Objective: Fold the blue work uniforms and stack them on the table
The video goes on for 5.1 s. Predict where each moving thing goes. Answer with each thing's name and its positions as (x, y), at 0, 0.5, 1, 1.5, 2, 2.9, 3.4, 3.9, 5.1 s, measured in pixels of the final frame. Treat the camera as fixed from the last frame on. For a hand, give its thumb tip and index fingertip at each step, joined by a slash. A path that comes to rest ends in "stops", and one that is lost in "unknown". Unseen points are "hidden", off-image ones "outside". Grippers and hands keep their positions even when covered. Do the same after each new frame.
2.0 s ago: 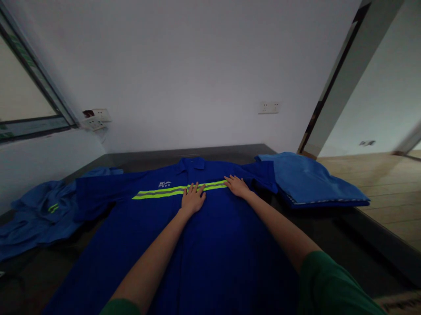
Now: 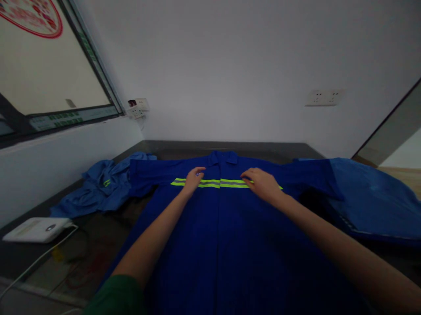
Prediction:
dark blue work shirt with reflective stripes: (219, 219) (221, 220) (221, 223) (220, 224) (220, 227) (242, 236) (238, 232) (237, 229) (248, 233)
left hand: (201, 174)/(205, 169) (138, 179)/(136, 177) (139, 182)/(137, 181) (138, 180)/(135, 181) (144, 159)/(143, 155) (225, 177)/(229, 171) outside/(219, 310) outside outside
right hand: (245, 179)/(243, 178) outside outside outside outside outside (235, 172)/(234, 169) (227, 171)/(223, 165) (250, 172)/(246, 167)

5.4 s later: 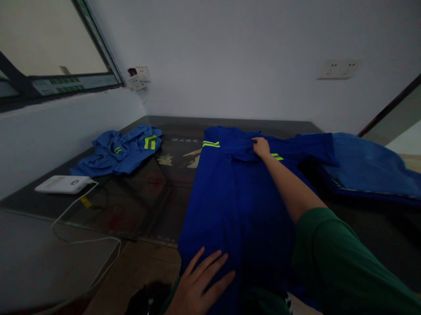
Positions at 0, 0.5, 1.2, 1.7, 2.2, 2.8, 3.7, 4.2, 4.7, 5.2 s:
dark blue work shirt with reflective stripes: (249, 197) (245, 192) (233, 181) (233, 187) (235, 190) stops
left hand: (217, 288)/(234, 273) (224, 203)/(233, 195) (211, 127)/(209, 130) (210, 130)/(209, 133) (225, 138)/(225, 134) (217, 132)/(214, 126) (218, 158)/(220, 150) (216, 250)/(237, 234) (207, 281)/(238, 281) (213, 230)/(226, 215)
right hand: (256, 144)/(252, 139) (253, 147)/(250, 143) (254, 152)/(251, 146) (257, 149)/(255, 142) (232, 151)/(229, 145) (224, 168)/(222, 158) (222, 161)/(219, 154) (224, 160)/(219, 155) (223, 161)/(219, 156) (226, 159)/(222, 153)

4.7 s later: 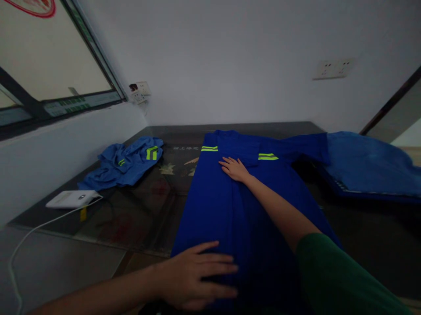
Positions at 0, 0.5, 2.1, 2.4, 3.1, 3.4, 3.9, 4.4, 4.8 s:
dark blue work shirt with reflective stripes: (241, 198) (241, 198) (233, 190) (235, 193) (225, 194) (223, 193) (222, 190) (219, 188) (220, 182)
left hand: (209, 297)/(239, 295) (213, 242)/(226, 225) (314, 152)/(317, 153) (262, 118)/(261, 118) (213, 144)/(211, 134) (211, 153)/(209, 142) (214, 148)/(214, 141) (208, 146)/(208, 143) (208, 142)/(207, 137)

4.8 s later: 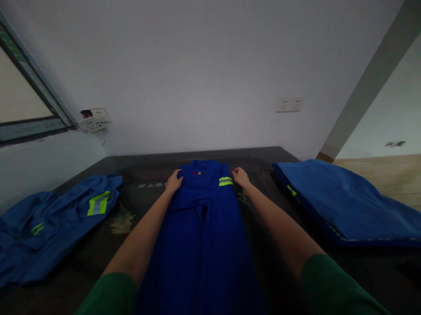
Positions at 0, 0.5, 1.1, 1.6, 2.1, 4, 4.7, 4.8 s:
dark blue work shirt with reflective stripes: (199, 229) (202, 227) (201, 230) (201, 230) (202, 236) (200, 231) (201, 246) (201, 246)
left hand: (182, 177)/(181, 170) (174, 182)/(175, 178) (199, 198)/(200, 188) (197, 213)/(201, 200) (203, 217)/(206, 214) (176, 187)/(176, 178) (179, 201)/(179, 192) (178, 196)/(179, 190)
right hand: (229, 172)/(231, 170) (227, 172)/(224, 172) (211, 181)/(211, 176) (209, 196)/(206, 189) (213, 206)/(205, 205) (226, 178)/(229, 171) (219, 204)/(217, 195) (216, 208)/(215, 198)

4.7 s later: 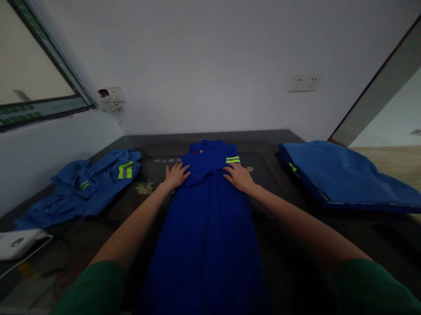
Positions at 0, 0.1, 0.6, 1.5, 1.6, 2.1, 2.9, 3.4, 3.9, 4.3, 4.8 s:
dark blue work shirt with reflective stripes: (209, 206) (209, 206) (208, 187) (206, 191) (207, 192) (207, 191) (206, 191) (207, 191) (210, 192) stops
left hand: (190, 172)/(190, 166) (190, 169)/(190, 164) (193, 145)/(194, 145) (192, 152)/(189, 152) (193, 152)/(190, 153) (187, 148)/(188, 151) (192, 145)/(189, 149) (187, 145)/(189, 144) (190, 147)/(189, 147) (186, 153)/(183, 156) (185, 150)/(189, 151)
right hand: (225, 175)/(224, 168) (222, 178)/(221, 170) (211, 157)/(210, 152) (208, 158)/(209, 153) (209, 158)/(209, 153) (209, 158)/(209, 153) (209, 158)/(209, 153) (209, 158)/(209, 153) (209, 158)/(209, 153) (210, 158)/(210, 153) (219, 163)/(218, 156)

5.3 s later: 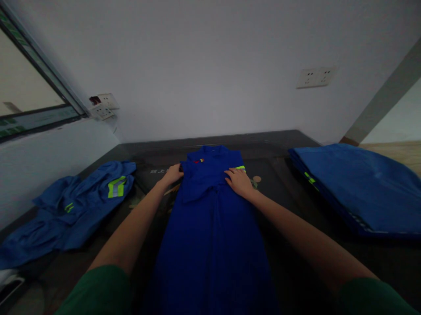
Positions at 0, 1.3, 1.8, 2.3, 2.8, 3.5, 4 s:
left hand: (185, 173)/(188, 169) (185, 171)/(184, 171) (179, 168)/(181, 169) (188, 165)/(190, 161) (196, 175)/(195, 167) (200, 202)/(207, 193) outside
right hand: (226, 178)/(225, 171) (238, 170)/(242, 165) (238, 169)/(240, 163) (227, 168)/(229, 161) (220, 173)/(222, 166) (211, 188)/(207, 179) outside

